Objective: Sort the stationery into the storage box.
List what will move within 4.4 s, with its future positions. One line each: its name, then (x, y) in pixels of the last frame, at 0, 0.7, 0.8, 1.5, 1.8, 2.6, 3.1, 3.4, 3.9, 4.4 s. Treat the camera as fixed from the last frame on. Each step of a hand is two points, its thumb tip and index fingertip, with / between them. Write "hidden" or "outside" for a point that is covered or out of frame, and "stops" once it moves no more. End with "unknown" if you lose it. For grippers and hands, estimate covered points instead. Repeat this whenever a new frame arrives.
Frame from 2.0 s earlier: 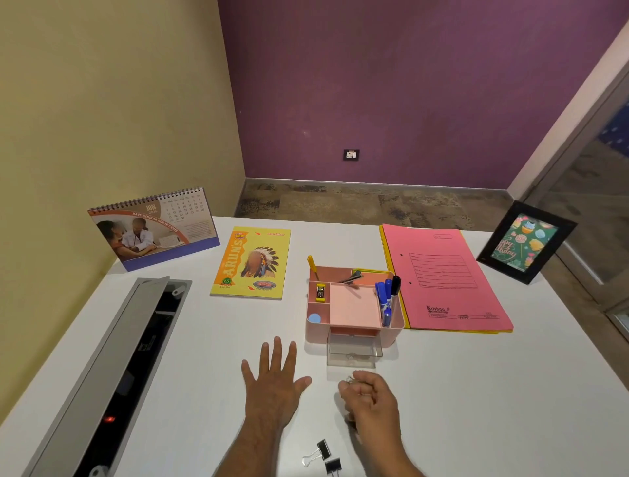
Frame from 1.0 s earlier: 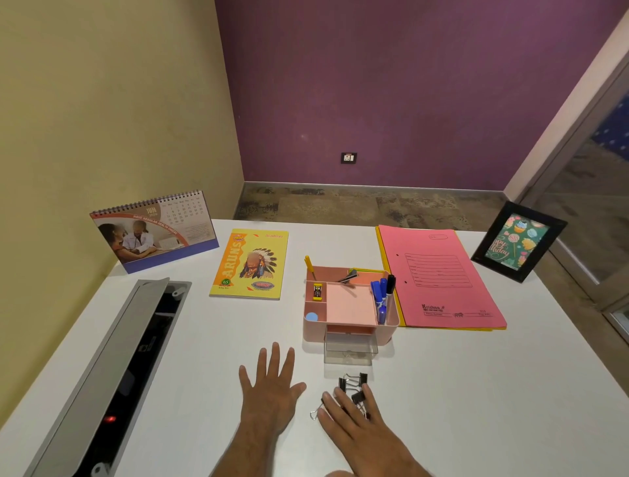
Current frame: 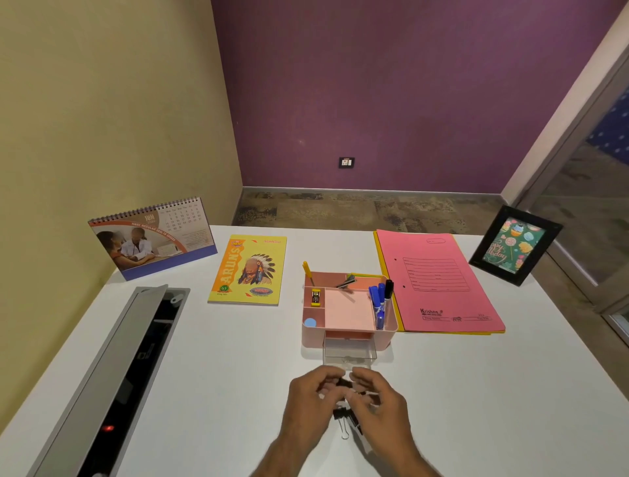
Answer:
black binder clip: (344, 384) (349, 341) (347, 343) (339, 352) stops
black binder clip: (341, 414) (341, 414) (341, 414) (342, 407) (339, 394) (364, 344) (361, 352) stops
black binder clip: hidden hidden hidden hidden hidden hidden (340, 398) (348, 378) (359, 341) (355, 348)
left hand: (343, 393)/(346, 376) (342, 392)/(352, 383) (342, 389)/(348, 389) (339, 408)/(342, 402) (344, 405)/(354, 370) (339, 407)/(350, 386) (341, 400)/(341, 388) (354, 390)/(349, 371) (353, 396)/(362, 384) (346, 405)/(368, 389)
right hand: (346, 394)/(349, 373) (352, 345)/(343, 330) (352, 350)/(341, 334) (376, 359)/(367, 346) (367, 363)/(362, 351) (355, 343)/(351, 333) (356, 348)/(351, 340) (352, 363)/(351, 353) (370, 345)/(361, 338) (380, 350)/(367, 341)

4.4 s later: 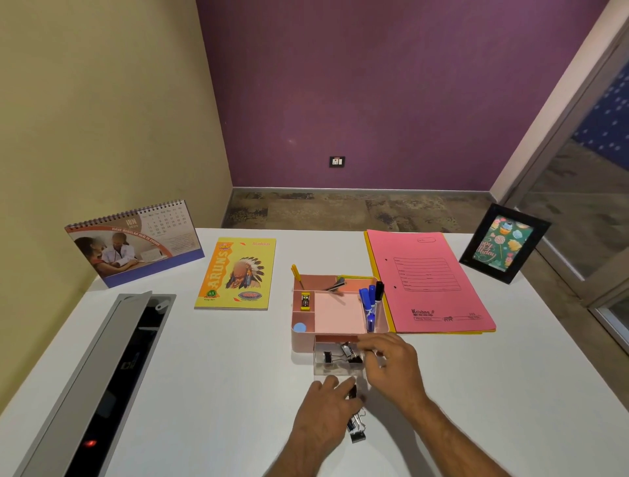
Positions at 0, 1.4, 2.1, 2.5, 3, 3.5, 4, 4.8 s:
black binder clip: (353, 391) (345, 346) (344, 344) (344, 344) (344, 344) hidden hidden hidden
black binder clip: hidden hidden hidden (343, 401) (351, 358) (343, 349) (345, 353) hidden
black binder clip: (351, 424) (351, 424) (351, 424) (351, 424) (351, 424) (345, 429) (344, 423) (344, 358)
left hand: (337, 411)/(360, 393) (361, 408)/(362, 398) (354, 412)/(348, 412) (354, 416)/(357, 398) (360, 367)/(350, 354) (368, 439)/(361, 417) (346, 420)/(346, 408) (353, 367)/(346, 360)
right hand: (371, 354)/(358, 345) (348, 353)/(343, 341) (359, 356)/(355, 346) (361, 360)/(358, 350) (357, 359)/(352, 350) (349, 350)/(341, 340) (356, 354)/(347, 341) (353, 359)/(349, 350)

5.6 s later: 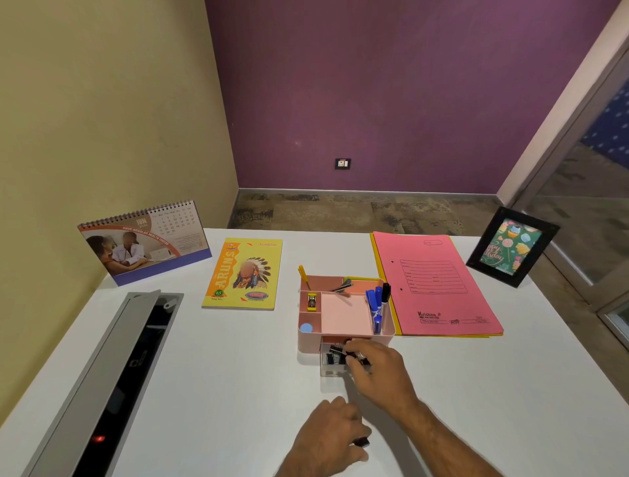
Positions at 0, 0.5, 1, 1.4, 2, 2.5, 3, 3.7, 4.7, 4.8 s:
clear plastic drawer: (341, 361) (341, 361) (341, 361) (341, 361) (341, 361) (341, 361) (338, 360) (342, 342) stops
black binder clip: (362, 442) (361, 425) (363, 410) (365, 397) (354, 366) (352, 356) hidden hidden hidden hidden
left hand: (366, 446)/(365, 429) (356, 421)/(362, 417) (349, 423)/(352, 420) (370, 408)/(363, 396) (352, 356)/(341, 352) (302, 368)/(298, 366) (310, 397)/(291, 369) (313, 400)/(291, 374) (305, 323)/(298, 313) (305, 325)/(300, 313)
right hand: (349, 356)/(345, 342) (359, 357)/(355, 344) (361, 356)/(358, 343) (360, 354)/(358, 345) (352, 354)/(354, 344) (348, 355)/(343, 343) (349, 373)/(342, 362) (333, 360)/(328, 337) (389, 328)/(389, 315) (387, 328)/(386, 315)

